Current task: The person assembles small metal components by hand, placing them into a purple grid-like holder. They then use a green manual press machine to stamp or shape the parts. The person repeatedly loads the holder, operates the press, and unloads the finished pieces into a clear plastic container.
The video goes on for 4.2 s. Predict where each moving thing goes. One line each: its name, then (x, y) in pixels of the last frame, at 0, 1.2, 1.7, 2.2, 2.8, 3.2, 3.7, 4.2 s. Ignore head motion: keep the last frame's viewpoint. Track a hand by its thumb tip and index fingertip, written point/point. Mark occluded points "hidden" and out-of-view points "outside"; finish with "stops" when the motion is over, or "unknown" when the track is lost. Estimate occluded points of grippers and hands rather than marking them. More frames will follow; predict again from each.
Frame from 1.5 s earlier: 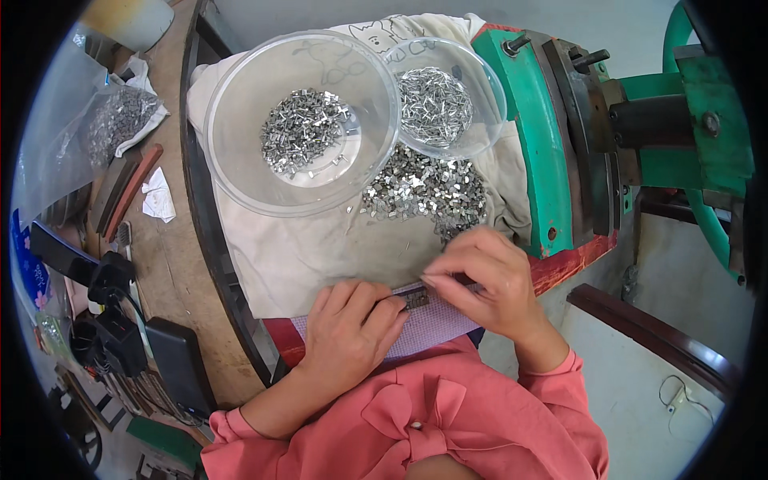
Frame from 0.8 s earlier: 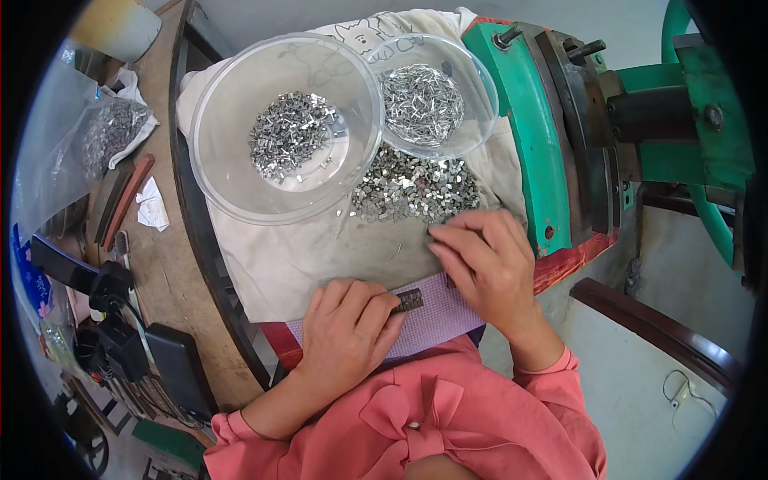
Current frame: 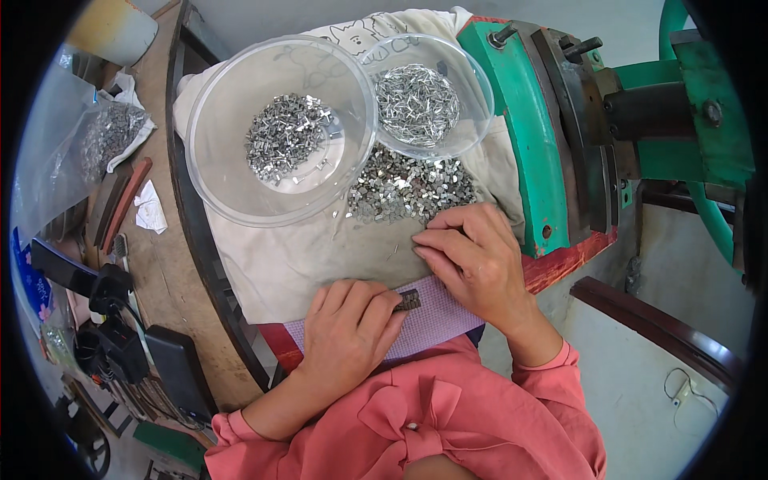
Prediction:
dark slotted metal holder strip: (389, 305) (385, 306) (386, 305) (385, 305) (374, 310) stops
left hand: (396, 316)/(394, 302) (381, 323)/(378, 308) (380, 321)/(381, 309) (392, 317)/(391, 306) outside unknown
right hand: (427, 252)/(427, 240) (431, 255)/(428, 250) (419, 310)/(421, 301) (413, 259)/(412, 249) (407, 255)/(411, 251) (404, 265)/(403, 259) (408, 265)/(408, 257) (435, 238)/(438, 231)

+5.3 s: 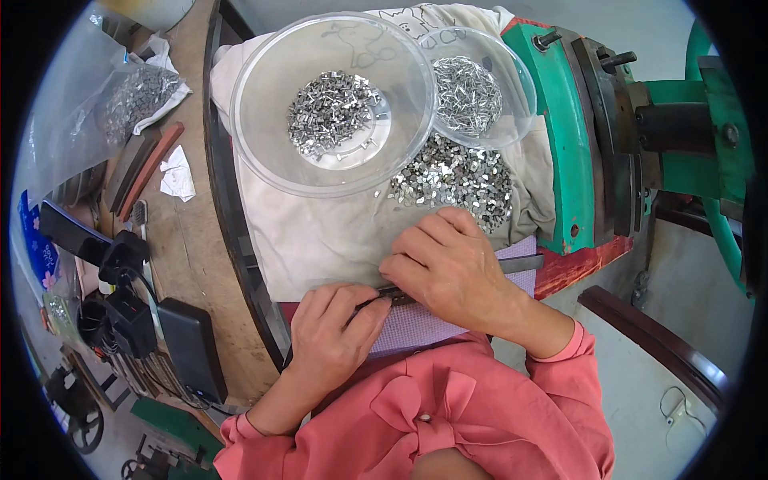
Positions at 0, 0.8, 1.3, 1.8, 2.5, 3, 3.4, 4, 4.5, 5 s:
dark slotted metal holder strip: (384, 298) (408, 293) (414, 291) (414, 292) (414, 292) (408, 294) (418, 276) stops
left hand: (377, 313)/(382, 301) (395, 308)/(402, 295) (402, 310)/(408, 296) (403, 311)/(406, 294) (390, 310)/(398, 297) (373, 316)/(376, 297) (375, 298)/(381, 274) (371, 303)/(406, 281) (363, 294)/(375, 262) (357, 284)/(357, 261)
right hand: (400, 277)/(398, 269) (504, 139)/(512, 134) (458, 302)/(453, 294) (447, 306)/(440, 292) (445, 303)/(442, 294) (437, 305)/(441, 285) (450, 289)/(453, 268) (489, 128)/(495, 110) (442, 110)/(446, 100) (438, 100)/(436, 96)

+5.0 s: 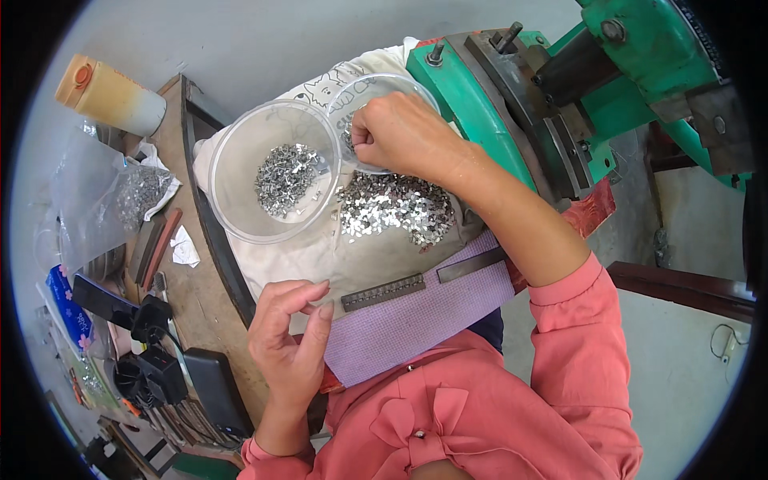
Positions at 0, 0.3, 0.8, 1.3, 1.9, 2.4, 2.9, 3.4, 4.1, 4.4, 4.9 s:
small bunch of silver metal pins: hidden (364, 127) (383, 115) (382, 104) (379, 106) (382, 112) (368, 124) hidden hidden hidden hidden
left hand: (329, 306)/(320, 286) (331, 270)/(326, 246) (375, 124)/(363, 100) (374, 107)/(376, 98) (369, 108)/(364, 113) (372, 95)/(370, 93) (356, 135)/(353, 126) (386, 320)/(410, 298) (362, 324)/(364, 290) (345, 328)/(333, 302) (357, 325)/(346, 308)
right hand: (369, 143)/(368, 140) (372, 128)/(375, 124) (384, 101)/(380, 105) (386, 95)/(381, 103) (384, 104)/(368, 103) (381, 86)/(366, 96) (372, 101)/(369, 107) (394, 243)/(392, 237) (396, 259)/(400, 252) (399, 263)/(399, 257) (407, 259)/(405, 250)

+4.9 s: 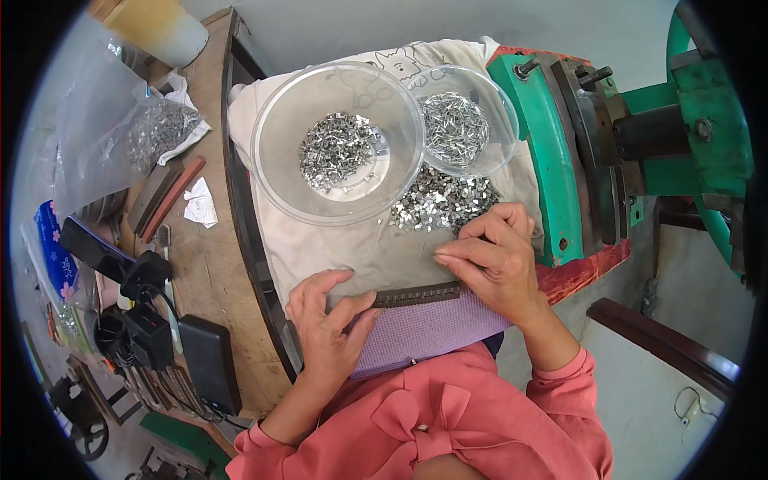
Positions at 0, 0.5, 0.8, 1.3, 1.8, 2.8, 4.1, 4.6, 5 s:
dark slotted metal holder strip: (415, 295) (415, 296) (413, 297) (413, 296) (415, 297) (404, 295) (386, 297) (390, 298) (394, 296)
right hand: (443, 262)/(445, 254) (447, 259)/(450, 251) (457, 258)/(461, 249) (463, 255)/(467, 246) (469, 257)/(473, 246) (395, 288)/(397, 278) (395, 297)/(395, 284) (396, 296)/(399, 282) (410, 295)/(414, 281)

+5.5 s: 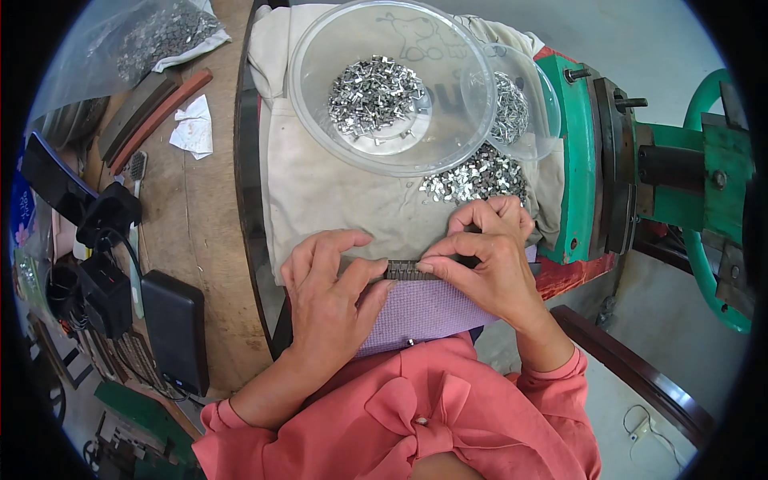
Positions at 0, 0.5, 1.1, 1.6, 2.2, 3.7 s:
right hand: (426, 272)/(432, 259) (430, 272)/(436, 257) (445, 274)/(452, 261) (446, 273)/(454, 258) (459, 271)/(466, 260) (420, 275)/(423, 256)

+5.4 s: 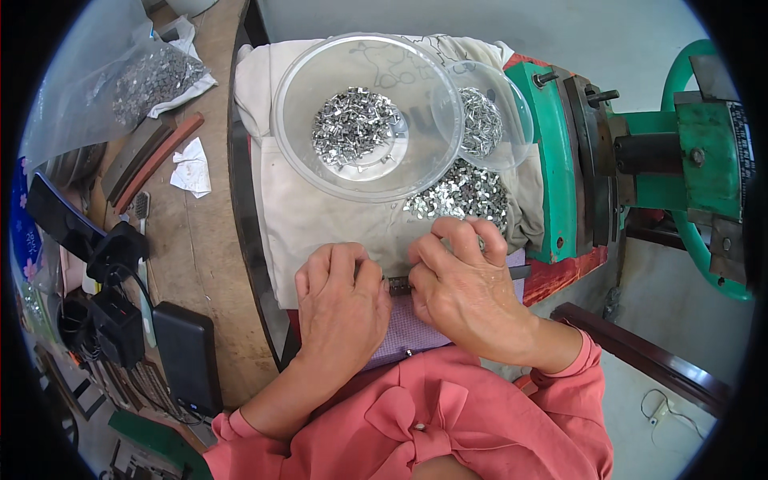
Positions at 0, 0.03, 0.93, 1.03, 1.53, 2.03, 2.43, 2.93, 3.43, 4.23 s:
dark slotted metal holder strip: (400, 286) (400, 285) (423, 283) (423, 283) (423, 285) (417, 284) stops
left hand: (378, 288)/(372, 280) (378, 288)/(372, 280) (370, 302)/(366, 300) (375, 309)/(371, 307) (482, 144)/(494, 133) (364, 288)/(369, 273) (366, 295)/(369, 283) (369, 296)/(369, 282) stops
right hand: (421, 285)/(425, 277) (421, 285)/(426, 277) (508, 161)/(516, 153) (510, 196)/(521, 188) (456, 298)/(466, 290) (427, 297)/(430, 289) (424, 295)/(427, 286) (436, 298)/(434, 286) (437, 280)/(439, 272) (434, 251)/(433, 241)

